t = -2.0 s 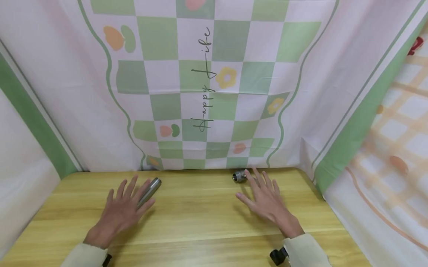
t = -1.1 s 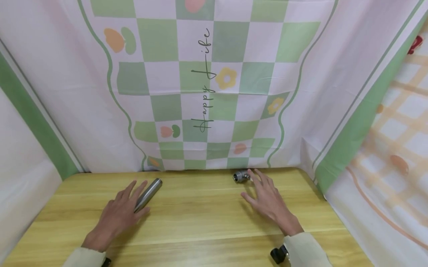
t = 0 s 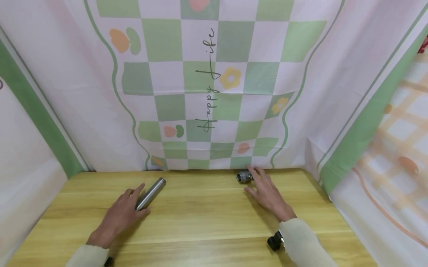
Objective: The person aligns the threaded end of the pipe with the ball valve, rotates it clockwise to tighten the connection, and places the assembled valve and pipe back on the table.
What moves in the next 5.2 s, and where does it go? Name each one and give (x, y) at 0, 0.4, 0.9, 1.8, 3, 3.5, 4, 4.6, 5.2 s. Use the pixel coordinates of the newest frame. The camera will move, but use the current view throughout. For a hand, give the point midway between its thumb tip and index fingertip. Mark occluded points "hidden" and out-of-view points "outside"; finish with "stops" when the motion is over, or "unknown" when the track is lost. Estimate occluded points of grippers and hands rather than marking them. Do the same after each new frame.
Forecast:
threaded steel pipe: (150, 194) (150, 194) (150, 194) (150, 193) (151, 190) (152, 195) (154, 197) (158, 198) (163, 196)
steel ball valve: (245, 177) (245, 177) (245, 177) (245, 176) (250, 180) (254, 184) (256, 188) stops
left hand: (156, 197) (156, 198) (155, 199) (154, 203) (148, 194) (149, 196) (153, 197) (158, 198) (161, 196)
right hand: (255, 176) (255, 177) (253, 176) (253, 176) (259, 179) (262, 184) (260, 186) (258, 188) (261, 181)

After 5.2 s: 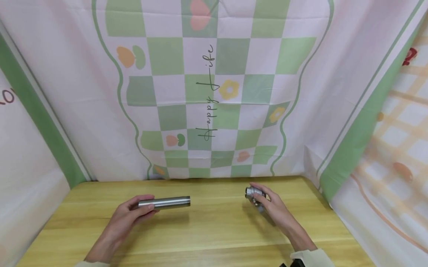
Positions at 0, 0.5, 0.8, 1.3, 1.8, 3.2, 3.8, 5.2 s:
threaded steel pipe: (165, 202) (167, 202) (168, 201) (172, 201) (174, 199) (180, 200) (182, 201) (187, 205)
steel ball valve: (255, 195) (252, 195) (251, 194) (250, 194) (246, 194) (234, 201) (230, 204) (226, 207)
left hand: (163, 203) (166, 201) (167, 200) (171, 198) (172, 198) (178, 198) (179, 199) (184, 203)
right hand: (261, 188) (258, 189) (257, 189) (256, 190) (253, 191) (240, 199) (236, 201) (231, 204)

